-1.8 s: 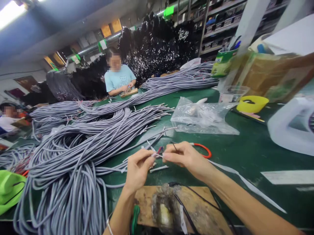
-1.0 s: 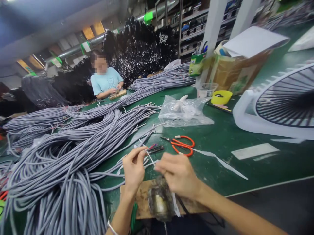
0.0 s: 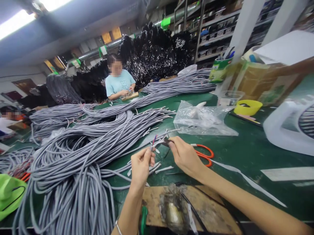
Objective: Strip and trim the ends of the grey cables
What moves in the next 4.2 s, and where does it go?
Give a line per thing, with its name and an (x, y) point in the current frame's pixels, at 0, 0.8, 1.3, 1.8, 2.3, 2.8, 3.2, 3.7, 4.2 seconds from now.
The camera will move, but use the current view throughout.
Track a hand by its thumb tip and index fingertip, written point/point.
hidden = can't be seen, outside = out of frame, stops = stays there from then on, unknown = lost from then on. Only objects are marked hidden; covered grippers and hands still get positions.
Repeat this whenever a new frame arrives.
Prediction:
red-handled scissors: (201, 153) (201, 153) (201, 153) (201, 153) (193, 152) (189, 155) (188, 159) (182, 161) (180, 161)
small black snips: (167, 141) (166, 146) (169, 147) (170, 149) (173, 161) stops
single grey cable: (151, 148) (157, 152) (156, 147) (155, 155) (163, 151) (158, 152) (156, 152) (161, 154) (163, 157)
left hand: (154, 147)/(156, 150) (163, 155)/(160, 156) (158, 149)/(156, 143) (154, 147)/(153, 149) (164, 153)/(159, 150) (159, 152)/(162, 153) (158, 152)/(161, 154) (160, 155)/(167, 156) (162, 157)/(169, 160)
right hand: (169, 144)/(165, 144) (159, 144)/(165, 152) (159, 146)/(165, 156) (157, 148)/(157, 154) (203, 157)/(195, 154) (181, 151)/(188, 155) (175, 153)/(183, 154) (174, 156)/(175, 155) (175, 157)/(174, 158)

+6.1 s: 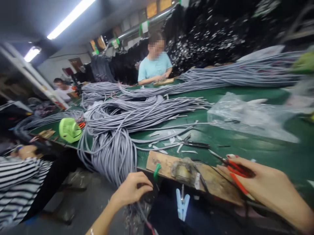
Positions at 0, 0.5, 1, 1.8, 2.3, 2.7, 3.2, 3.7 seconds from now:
red-handled scissors: hidden (249, 152) (265, 156) stops
single grey cable: (141, 210) (167, 169) stops
left hand: (152, 185)/(153, 187) (177, 132)/(177, 133) (181, 129)/(183, 129) (177, 122)/(179, 124) (172, 114)/(173, 114) (168, 119)/(170, 120) (139, 117)/(134, 109) (136, 116)/(133, 110)

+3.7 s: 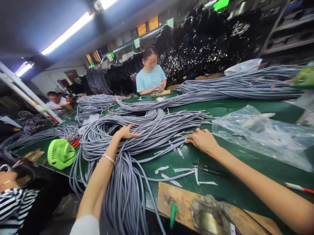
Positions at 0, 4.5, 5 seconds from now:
bundle of grey cables: (142, 132) (142, 159) (144, 158)
left hand: (139, 136)/(134, 129) (116, 175)/(113, 173) (111, 173)/(108, 172)
right hand: (186, 140)/(189, 142) (153, 178)/(142, 161) (145, 171)/(140, 168)

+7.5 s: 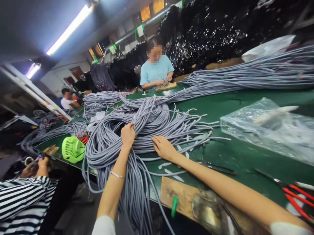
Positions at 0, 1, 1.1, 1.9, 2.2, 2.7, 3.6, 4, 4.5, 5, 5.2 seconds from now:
single grey cable: (176, 173) (176, 173) (176, 173) (190, 161) (189, 153) (189, 158) (185, 158) stops
thin dark pick tool: (203, 151) (203, 151) (203, 151) (216, 149) (196, 156) (208, 158) (201, 170) (202, 171) (199, 169) stops
left hand: (133, 126)/(136, 125) (191, 154)/(191, 153) (187, 149)/(188, 149) (185, 152)/(184, 154) (191, 154)/(189, 156) (185, 156)/(189, 156) (182, 156)/(187, 158) (180, 155)/(186, 158) (181, 156)/(186, 159) (180, 156)/(184, 165) (180, 156)/(185, 164)
right hand: (155, 144)/(151, 139) (229, 170)/(223, 170) (230, 171)/(226, 171) (225, 151)/(215, 151) (192, 150)/(188, 152) (200, 150)/(196, 148) (191, 159)/(191, 169) stops

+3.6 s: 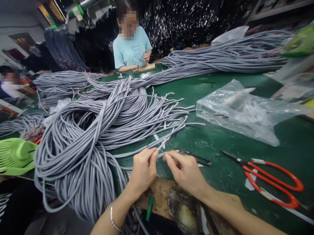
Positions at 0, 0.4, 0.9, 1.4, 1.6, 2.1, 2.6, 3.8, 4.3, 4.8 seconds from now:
thin dark pick tool: (176, 162) (176, 164) (174, 162) (174, 162) (173, 163) (171, 164) (174, 160) (180, 164) (200, 169) (183, 166)
left hand: (156, 151)/(162, 152) (154, 151)/(160, 152) (155, 152)/(160, 153) (154, 152)/(158, 161) (154, 152)/(159, 160) (156, 156)/(162, 164) (154, 155)/(159, 156) (158, 156)/(161, 154) (162, 154)/(168, 157) (155, 154)/(159, 150)
right hand: (165, 155)/(165, 165) (165, 158)/(164, 168) (164, 156)/(166, 167) (164, 156)/(165, 166) (164, 156)/(164, 165) (164, 157)/(164, 166) (164, 155)/(164, 166) (169, 156)/(170, 167) (195, 170)/(184, 173) (173, 157)/(172, 166)

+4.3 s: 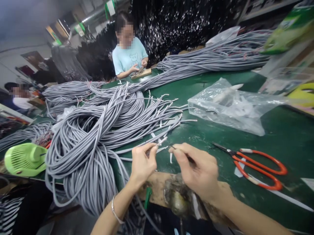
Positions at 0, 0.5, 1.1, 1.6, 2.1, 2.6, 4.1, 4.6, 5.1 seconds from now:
thin dark pick tool: (187, 157) (171, 155) (170, 157) (164, 162) (173, 154) (172, 153) hidden (170, 154) (171, 158)
left hand: (155, 147)/(162, 149) (151, 147)/(154, 144) (154, 150)/(158, 149) (150, 153)/(156, 151) (149, 152)/(153, 149) (152, 151)/(157, 151) (154, 149)/(155, 147) (153, 149)/(153, 148) (152, 149)/(152, 152)
right hand: (177, 153)/(168, 157) (164, 148)/(163, 156) (162, 150)/(163, 160) (157, 154)/(157, 163) (164, 147)/(164, 151) (162, 146)/(163, 154) (153, 171)/(154, 178) (161, 146)/(163, 155) (161, 149)/(161, 154)

